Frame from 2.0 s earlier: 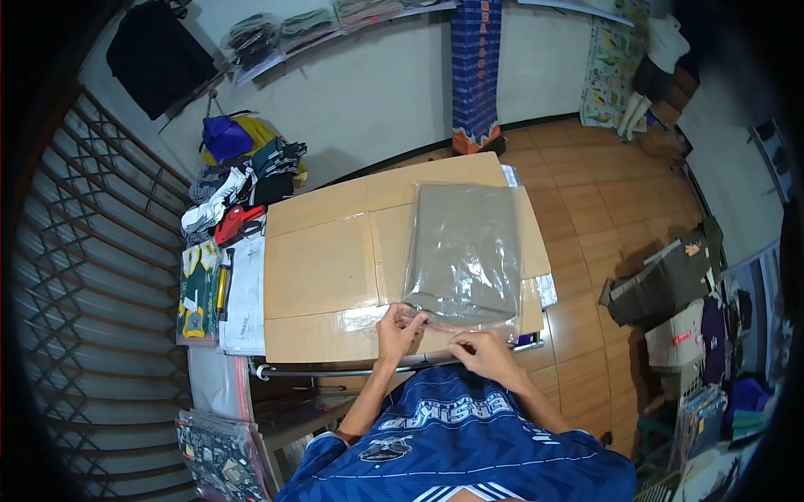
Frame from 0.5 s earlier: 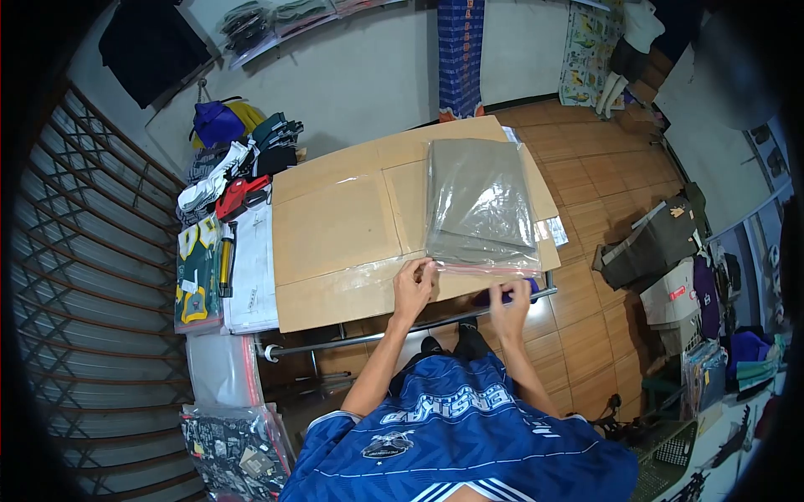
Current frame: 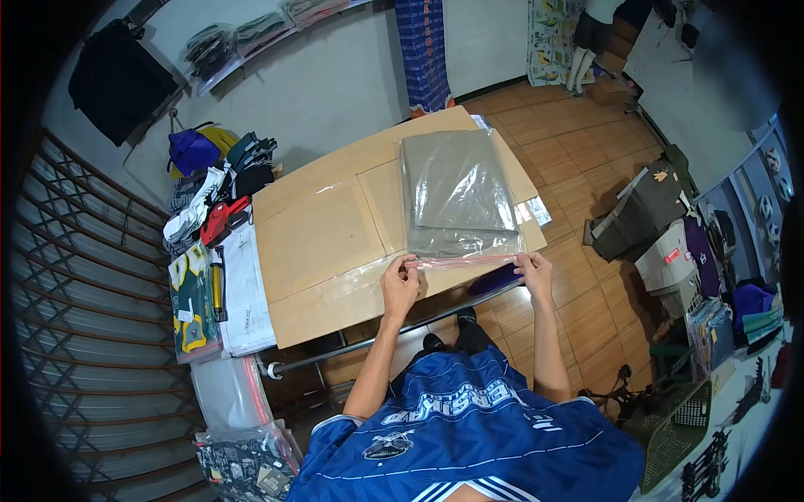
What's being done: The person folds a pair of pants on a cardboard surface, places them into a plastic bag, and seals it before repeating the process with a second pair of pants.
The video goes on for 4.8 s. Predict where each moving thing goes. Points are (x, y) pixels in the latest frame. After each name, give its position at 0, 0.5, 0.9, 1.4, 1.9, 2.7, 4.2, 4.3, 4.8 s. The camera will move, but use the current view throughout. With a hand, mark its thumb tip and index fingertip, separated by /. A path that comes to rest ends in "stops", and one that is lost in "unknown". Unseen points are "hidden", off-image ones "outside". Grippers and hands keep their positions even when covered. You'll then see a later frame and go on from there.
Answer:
left hand: (411, 265)/(413, 259) (402, 263)/(402, 261) (405, 264)/(399, 261) (408, 263)/(400, 260) (410, 263)/(401, 260) (432, 269)/(420, 268) (440, 273)/(426, 270) stops

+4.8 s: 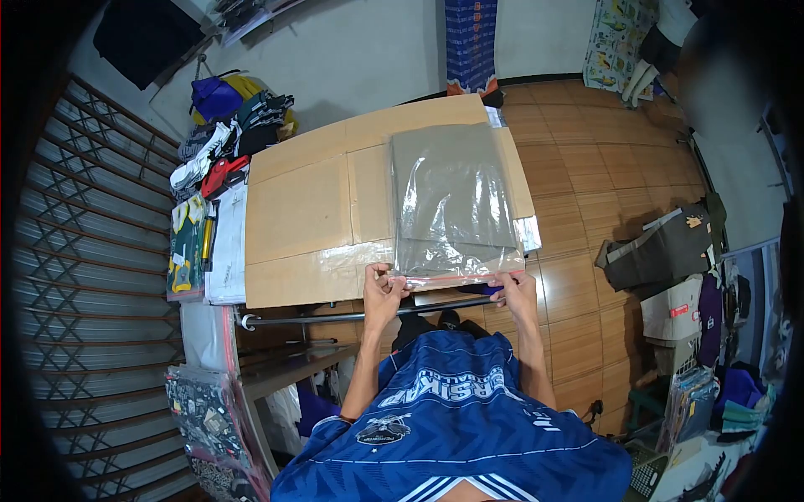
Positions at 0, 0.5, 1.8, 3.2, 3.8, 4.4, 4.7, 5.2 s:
left hand: (401, 277)/(387, 268) (406, 277)/(390, 266) (420, 278)/(393, 256) (431, 278)/(404, 250) (435, 279)/(404, 248) (380, 274)/(356, 256) (377, 275)/(368, 255) (388, 221)/(377, 206)
right hand: (498, 272)/(494, 275) (493, 273)/(488, 277) (479, 274)/(474, 277) (466, 275)/(462, 279) (467, 276)/(463, 279) (506, 273)/(504, 277) (507, 275)/(503, 281) (497, 213)/(513, 208)

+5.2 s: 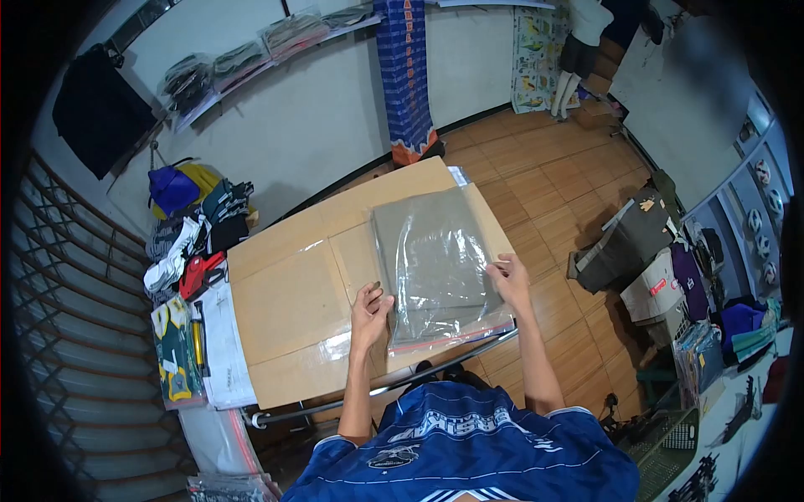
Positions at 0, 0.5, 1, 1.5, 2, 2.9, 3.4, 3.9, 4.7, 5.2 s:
khaki pants in clear plastic bag: (436, 267) (462, 286) (579, 287) (596, 243) (550, 166) (428, 78) (360, 33) (345, 35) (343, 25) (337, 27)
left hand: (390, 298)/(372, 285) (435, 280)/(428, 281) (583, 265)/(582, 256) (602, 211)/(600, 204) (547, 129)/(542, 126) (421, 45)/(415, 43) (347, 11)/(343, 13) (328, 15)/(320, 12) (342, 10)/(337, 3) (402, 133)/(399, 139)
right hand: (486, 267)/(498, 257) (515, 287)/(511, 269) (633, 284)/(629, 270) (643, 234)/(639, 222) (590, 140)/(583, 132) (456, 39)/(448, 36) (385, 0)/outside (363, 9)/(362, 6) (364, 3)/outside (411, 88)/(408, 87)

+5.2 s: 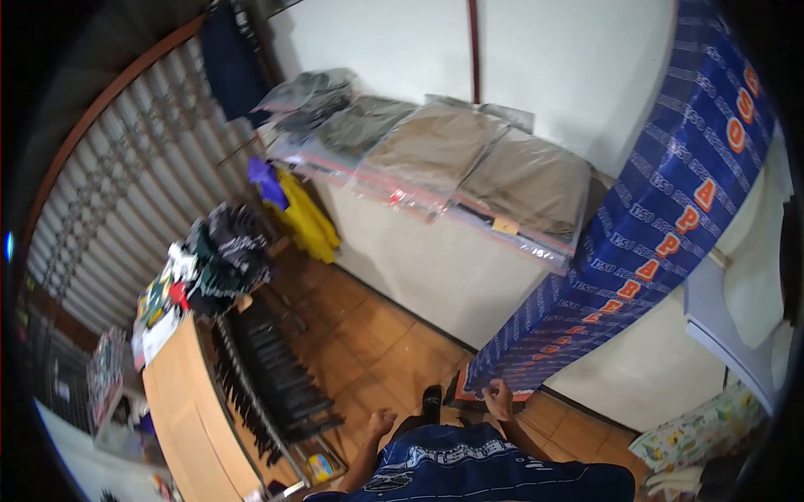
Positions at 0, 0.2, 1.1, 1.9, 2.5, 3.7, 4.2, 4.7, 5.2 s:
left hand: (395, 412)/(391, 409) (384, 477)/(385, 476) outside outside outside outside outside outside outside
right hand: (483, 390)/(491, 381) (485, 426)/(488, 422) (395, 501)/(392, 498) outside outside unknown

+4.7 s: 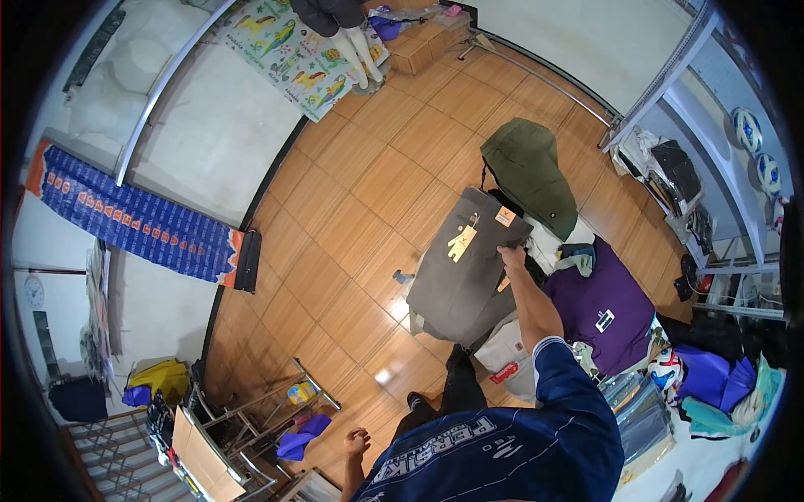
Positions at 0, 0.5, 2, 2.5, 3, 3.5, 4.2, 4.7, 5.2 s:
dark gray-brown pants with tags: (464, 270) (467, 269) (335, 451) (278, 478) (211, 467) (207, 462) (224, 442) (229, 441) (235, 442)
left hand: (363, 431)/(362, 427) (362, 436)/(360, 430) outside outside outside outside outside/(222, 501) (208, 481)/(208, 478) (207, 471)/(210, 471)
right hand: (497, 248)/(507, 245) (500, 254)/(506, 252) outside/(281, 501) (230, 496)/(225, 492) (154, 469)/(150, 465) (158, 470)/(155, 466) (203, 462)/(199, 457) stops

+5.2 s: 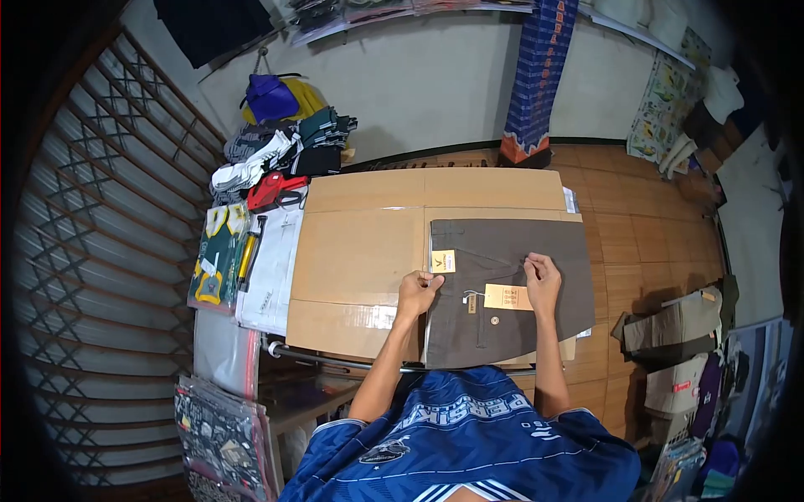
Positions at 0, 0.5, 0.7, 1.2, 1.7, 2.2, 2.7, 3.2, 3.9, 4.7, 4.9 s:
dark gray-brown pants with tags: (515, 282) (492, 283) (470, 278) (409, 274) (397, 267) (393, 267) (394, 268) (403, 265) (397, 270) (394, 268) (350, 268)
cardboard folding board: (427, 257) (427, 257) (427, 257) (427, 257) (427, 257) (427, 257) (427, 257) (427, 257) (435, 261) (421, 264) (401, 263)
left hand: (440, 278)/(431, 279) (413, 263)/(410, 269) (373, 256)/(372, 262) (280, 261)/(276, 264) (260, 262)/(256, 263) (257, 262)/(253, 263) (257, 263)/(253, 263) (257, 266)/(252, 263) (266, 272)/(265, 269) (255, 273)/(253, 272) (245, 275)/(252, 273)
right hand: (528, 264)/(530, 257) (534, 287)/(539, 281) (542, 303)/(548, 297) (504, 293)/(525, 275) (457, 280)/(481, 260) (454, 278)/(478, 259) (454, 278)/(478, 260) (495, 299)/(518, 284) (598, 301)/(593, 297) (421, 297)/(435, 288) (381, 310)/(392, 286)

